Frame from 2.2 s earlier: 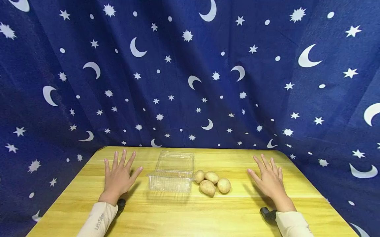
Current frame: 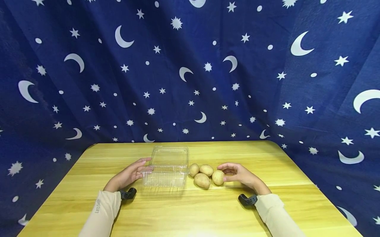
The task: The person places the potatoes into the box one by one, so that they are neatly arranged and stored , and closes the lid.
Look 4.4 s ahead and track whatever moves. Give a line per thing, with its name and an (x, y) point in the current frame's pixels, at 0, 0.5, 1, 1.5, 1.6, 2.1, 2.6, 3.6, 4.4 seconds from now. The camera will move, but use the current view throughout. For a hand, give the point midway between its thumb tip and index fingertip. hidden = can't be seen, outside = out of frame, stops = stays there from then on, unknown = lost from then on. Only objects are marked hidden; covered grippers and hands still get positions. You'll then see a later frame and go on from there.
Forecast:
round yellow potato: (218, 178) (218, 177) (219, 178) (220, 175) (220, 174) (219, 172) (217, 169) (207, 167) (198, 166)
left hand: (150, 162) (152, 166) (151, 167) (151, 168) stops
right hand: (225, 176) (224, 178) (224, 179) (225, 175) (225, 175) (224, 172) (222, 170) (213, 168) (204, 167)

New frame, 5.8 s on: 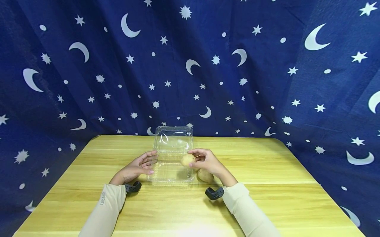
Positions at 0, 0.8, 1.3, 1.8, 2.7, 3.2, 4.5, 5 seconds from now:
round yellow potato: (188, 161) (177, 162) (172, 164) (165, 169) (160, 175) stops
right hand: (193, 160) (181, 162) (175, 165) (168, 170) (163, 176) (162, 177) (169, 170) (174, 167)

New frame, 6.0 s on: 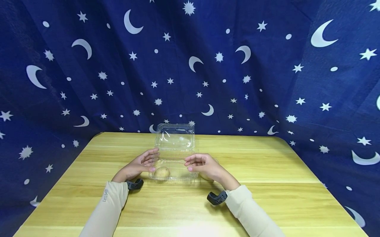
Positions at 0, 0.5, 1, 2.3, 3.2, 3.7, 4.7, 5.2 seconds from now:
right hand: (190, 166) (198, 167) (208, 160) (219, 160) (217, 165) (218, 164) (221, 163) (223, 163)

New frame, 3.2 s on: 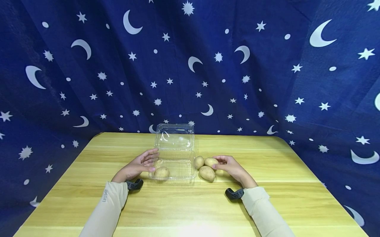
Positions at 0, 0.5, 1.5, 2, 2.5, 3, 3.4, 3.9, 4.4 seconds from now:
oval yellow potato: (211, 163) (213, 163) (215, 162) (218, 162) (218, 155) (217, 152) (213, 152) (206, 152) (202, 153)
right hand: (217, 164) (217, 164) (220, 163) (223, 162) (225, 155) (222, 153) (219, 153) (212, 153) (206, 154)

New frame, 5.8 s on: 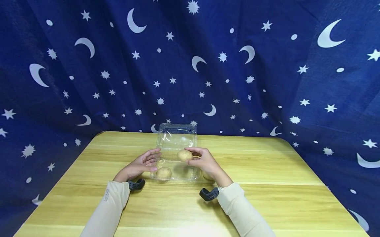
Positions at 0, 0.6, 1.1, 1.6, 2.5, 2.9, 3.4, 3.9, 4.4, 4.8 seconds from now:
oval yellow potato: (185, 156) (178, 157) (174, 157) (170, 159) (166, 160) stops
right hand: (189, 157) (182, 158) (178, 158) (175, 160) (170, 161) (170, 160) (170, 161) (172, 160) (174, 160) (178, 160)

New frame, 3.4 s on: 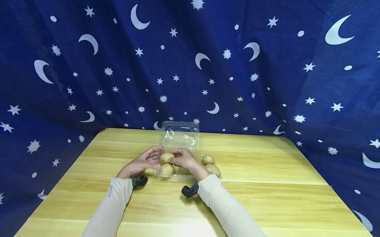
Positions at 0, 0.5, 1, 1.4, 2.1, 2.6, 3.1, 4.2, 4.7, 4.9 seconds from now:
right hand: (173, 158) (174, 158) (176, 158) (181, 158) (190, 164) (197, 166) (206, 162) (218, 164) (219, 169) (219, 171)

